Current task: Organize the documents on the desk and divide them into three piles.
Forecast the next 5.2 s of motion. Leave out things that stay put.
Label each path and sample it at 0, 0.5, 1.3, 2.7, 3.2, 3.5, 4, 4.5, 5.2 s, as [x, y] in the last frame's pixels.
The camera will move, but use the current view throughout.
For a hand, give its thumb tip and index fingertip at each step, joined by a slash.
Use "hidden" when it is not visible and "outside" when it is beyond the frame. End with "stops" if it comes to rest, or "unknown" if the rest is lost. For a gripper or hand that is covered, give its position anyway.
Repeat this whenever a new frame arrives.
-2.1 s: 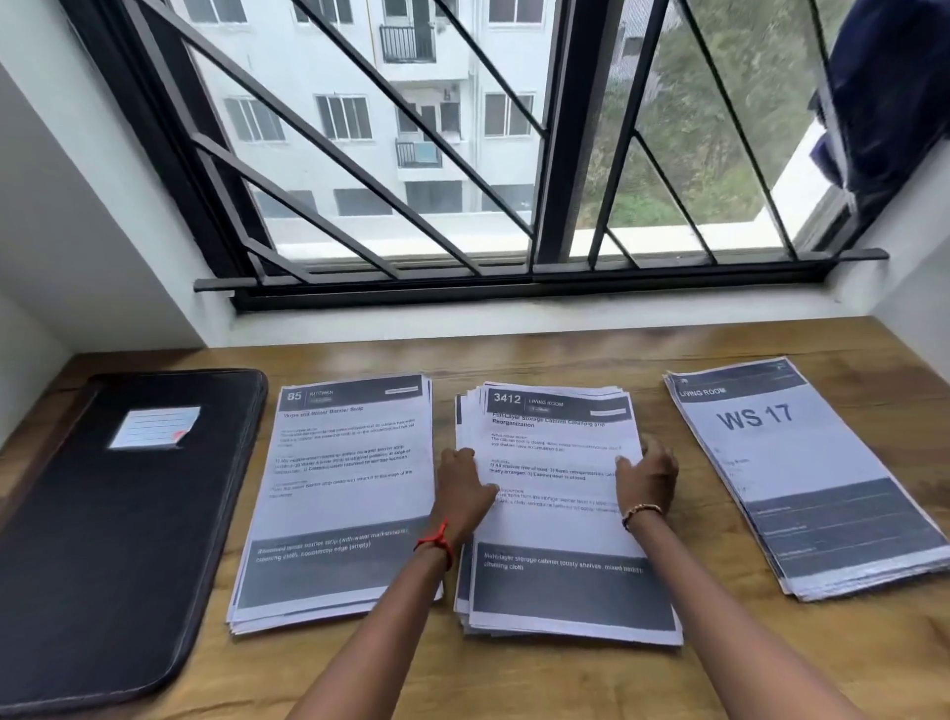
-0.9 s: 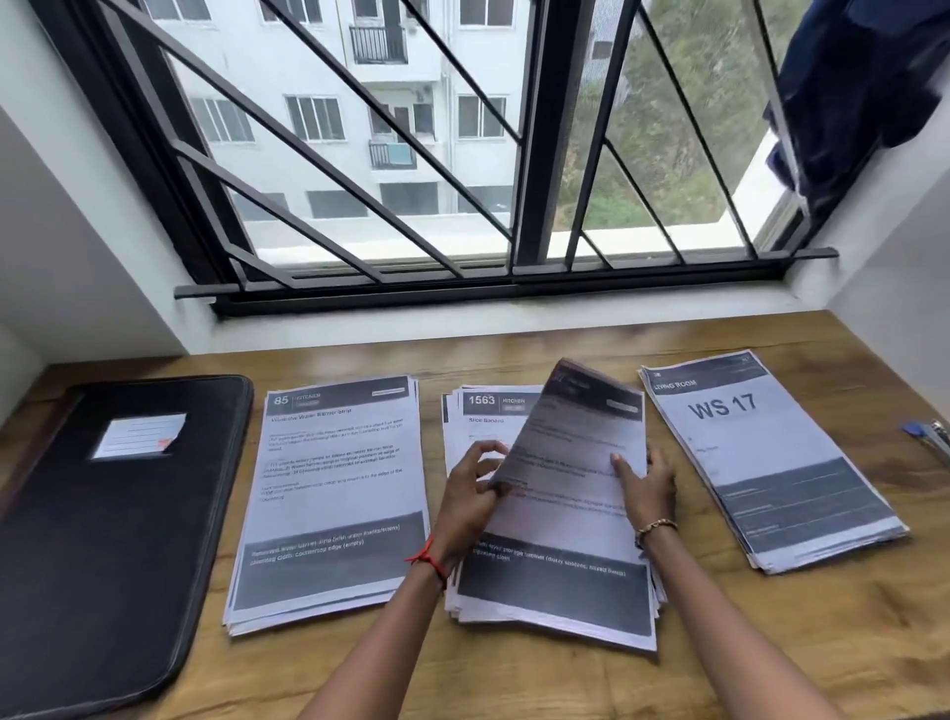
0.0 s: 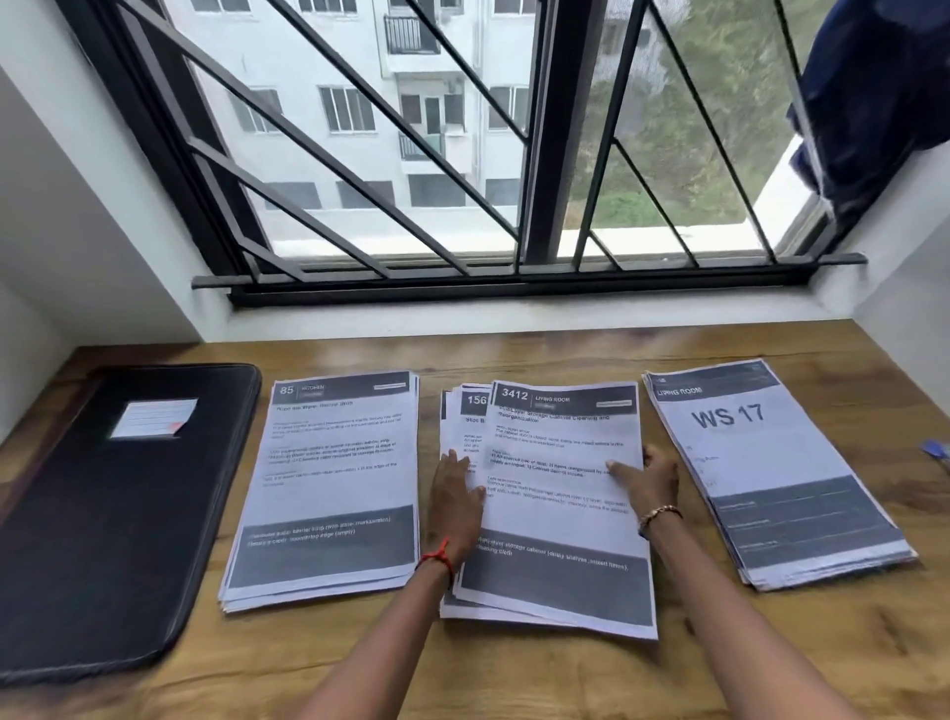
left hand: [476, 485]/[464, 453] [479, 454]/[475, 446] [466, 451]/[469, 443] [449, 476]/[461, 454] [447, 481]/[461, 462] [451, 480]/[466, 457] [465, 481]/[453, 465] [469, 479]/[451, 466] [457, 452]/[460, 452]
right hand: [608, 465]/[617, 452] [601, 467]/[612, 451] [614, 480]/[618, 459] [596, 456]/[607, 433] [598, 462]/[608, 442] [600, 466]/[607, 447] [614, 472]/[619, 453] stops

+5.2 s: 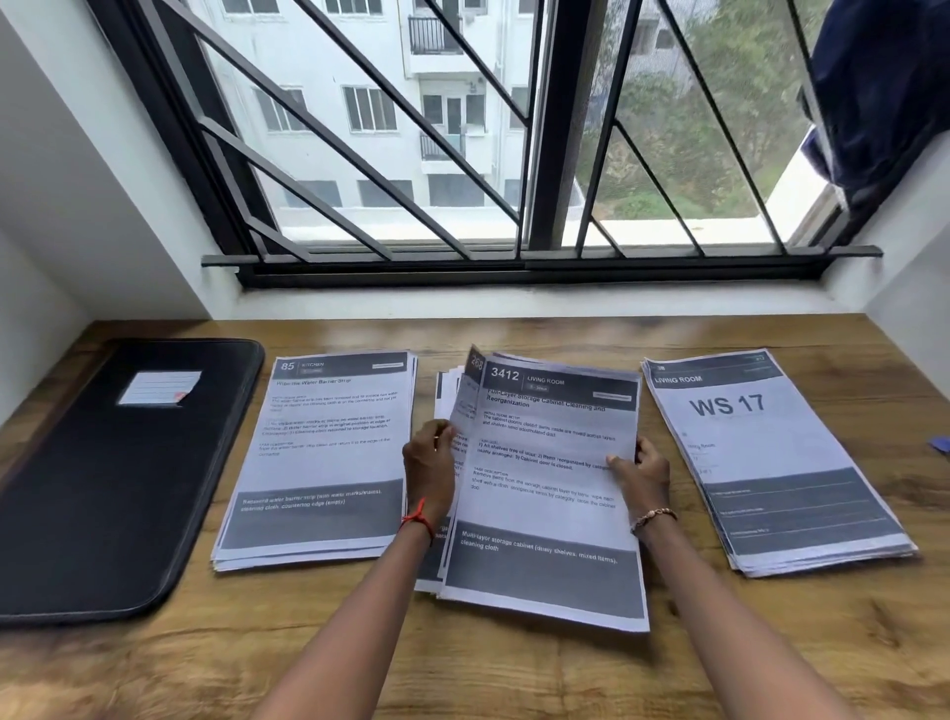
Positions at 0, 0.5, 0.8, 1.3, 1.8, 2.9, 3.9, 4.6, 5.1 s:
bunch of printed sheets headed 3412: [549, 487] [549, 482] [507, 451] [376, 414] [330, 442] [316, 456] stops
printed sheet headed 3562: hidden hidden hidden [530, 479] [530, 479] [530, 479] [582, 489] [570, 498] [463, 443]
left hand: [447, 428]/[451, 429] [487, 437]/[490, 417] [444, 413]/[446, 400] [320, 418]/[302, 399] [281, 446]/[267, 428] [466, 448]/[445, 439] [470, 453]/[467, 432] [473, 448]/[457, 432] [404, 427]/[400, 394]
right hand: [609, 460]/[611, 440] [591, 441]/[601, 437] [561, 402]/[574, 397] [440, 396]/[453, 379] [381, 426]/[423, 403] [568, 453]/[606, 451] [651, 465]/[648, 465] [641, 468]/[633, 471] [530, 401]/[529, 405]

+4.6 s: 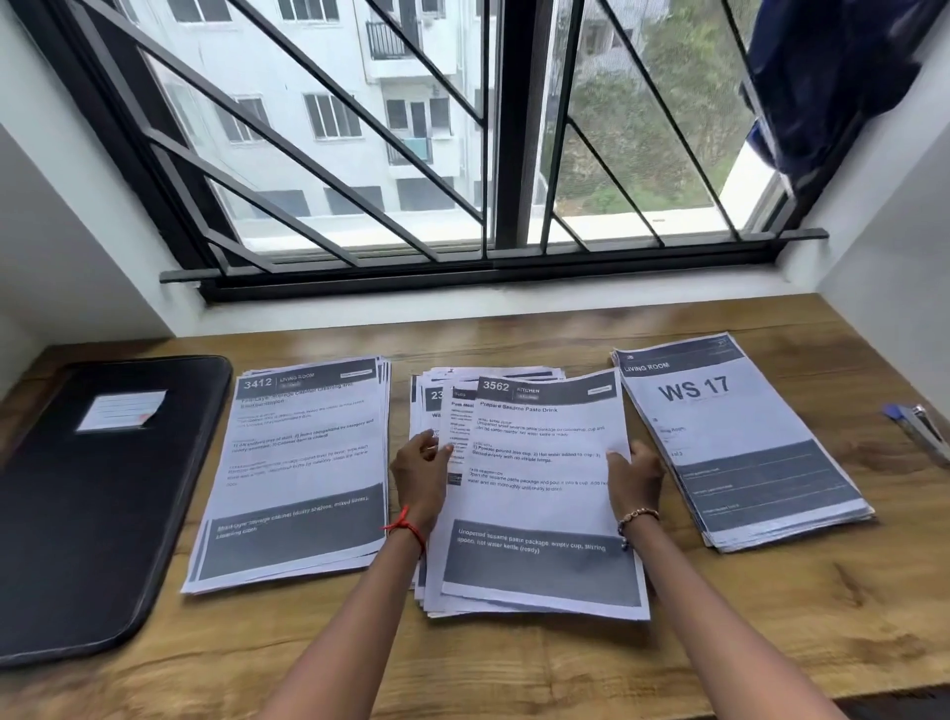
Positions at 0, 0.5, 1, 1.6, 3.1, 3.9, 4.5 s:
printed sheet headed 3562: [546, 490] [436, 443] [292, 448] [272, 463] stops
stack of printed documents: [512, 505] [512, 505] [512, 505] [512, 505] [417, 434] [454, 448] [470, 459]
printed sheet headed 2384: hidden hidden hidden hidden [427, 433] [465, 447] [501, 432]
white sheet with two thin dark bands: [460, 475] [460, 475] [460, 475] [514, 496] [561, 471] [522, 466] [522, 466]
left hand: [450, 448]/[434, 434] [378, 432]/[373, 400] [249, 448]/[238, 411] [414, 445]/[408, 427] [377, 401]/[375, 382] [384, 417]/[386, 401] [417, 423]/[416, 406]
right hand: [615, 455]/[608, 459] [503, 398]/[502, 401] [386, 448]/[388, 420] [531, 419]/[554, 411] [631, 430]/[628, 408] [551, 377]/[565, 367] [549, 391]/[547, 398]

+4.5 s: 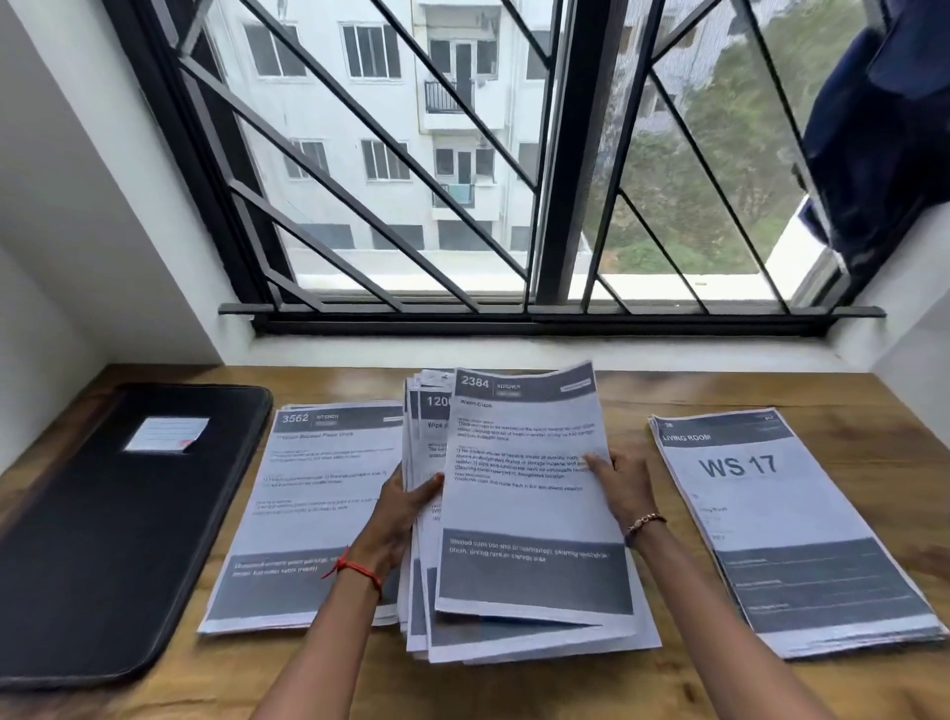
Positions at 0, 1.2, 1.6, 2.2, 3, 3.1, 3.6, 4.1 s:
stack of printed documents: [497, 520] [198, 512] [83, 493] [157, 522] [116, 515] [120, 518] [145, 522] [121, 512]
printed sheet headed 2384: [531, 493] [355, 505] [365, 514] [335, 545] hidden hidden hidden hidden
printed sheet headed 1206: [433, 512] [165, 514] [82, 490] [176, 515] [336, 505] [326, 509] [332, 560] [332, 560]
printed sheet headed 2658: hidden hidden hidden hidden [128, 510] [127, 514] [197, 506] [379, 507]
left hand: [448, 477]/[448, 459] [145, 489]/[201, 463] outside/[74, 448] [73, 497]/[158, 467] [6, 510]/[103, 474] [8, 515]/[106, 476] [52, 506]/[143, 474] [19, 510]/[112, 473]
right hand: [584, 455]/[581, 462] [399, 480]/[405, 468] [410, 486]/[422, 471] [279, 488]/[306, 466] [417, 496]/[424, 472] [391, 483]/[406, 468] [279, 484]/[295, 467] [431, 510]/[434, 496]

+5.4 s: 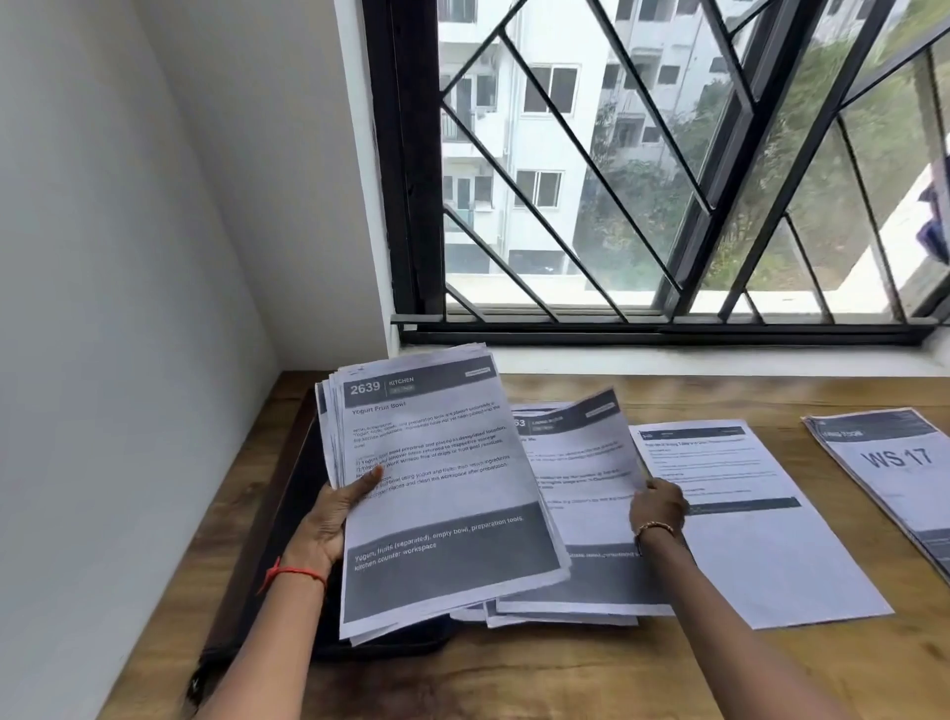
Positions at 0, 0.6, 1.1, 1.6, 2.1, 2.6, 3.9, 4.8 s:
stack of printed documents: [441, 490] [453, 501] [428, 489] [440, 490] [492, 494] [581, 480] [624, 479] [654, 480]
printed sheet headed 2763: [586, 502] [476, 504] stops
printed sheet headed 2639: [445, 487] [468, 495] [597, 504] [525, 513] stops
white sheet with two thin dark bands: hidden hidden [436, 490] [447, 491] [518, 489] [719, 513] [813, 610] hidden
white sheet with two thin dark bands: hidden hidden hidden hidden hidden [593, 477] [734, 493] [795, 548]
white sheet with two thin dark bands: hidden hidden hidden hidden hidden hidden [636, 480] [685, 474]
left hand: [391, 484]/[399, 460] [404, 472]/[413, 455] [383, 461]/[387, 452] [384, 464]/[394, 452] [445, 460]/[452, 447] [569, 453]/[558, 453] [621, 454]/[593, 449] [623, 448]/[602, 442]
right hand: [645, 499]/[639, 491] [534, 467]/[536, 454] [659, 490]/[651, 475] [526, 437]/[531, 446] [575, 461]/[578, 464] [794, 485]/[790, 494] [778, 468]/[772, 467] [726, 458]/[722, 448]

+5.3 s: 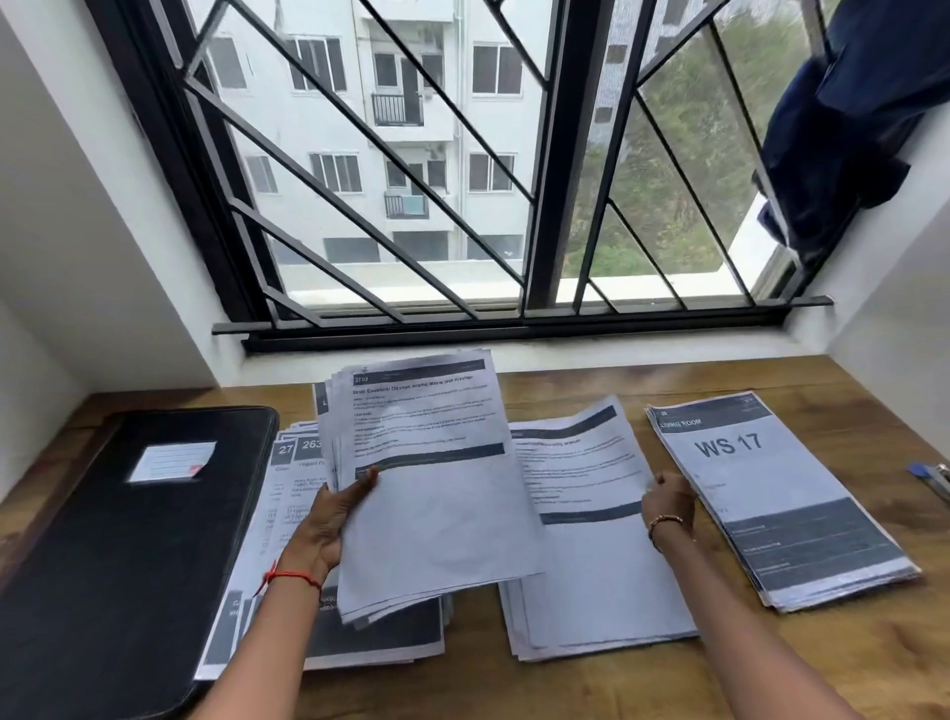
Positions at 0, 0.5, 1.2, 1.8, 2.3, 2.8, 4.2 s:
stack of printed documents: [430, 482] [460, 494] [442, 491] [472, 497] [441, 504] [463, 487] [448, 476]
white sheet with two thin dark bands: [438, 478] [489, 494] [601, 499] [716, 567] [716, 567] hidden hidden
white sheet with two thin dark bands: hidden hidden [446, 488] [486, 492] [550, 491] [596, 528] hidden
white sheet with two thin dark bands: hidden hidden hidden hidden [436, 501] [471, 483] [591, 522]
left hand: [392, 472]/[392, 464] [431, 482]/[427, 467] [405, 474]/[409, 465] [423, 485]/[429, 472] [429, 484]/[435, 473] [409, 474]/[413, 457] [391, 473]/[395, 464]
right hand: [655, 495]/[651, 490] [521, 474]/[535, 455] [644, 476]/[643, 473] [544, 453]/[554, 456] [599, 464]/[599, 476] [594, 447]/[615, 440] [615, 474]/[635, 465]

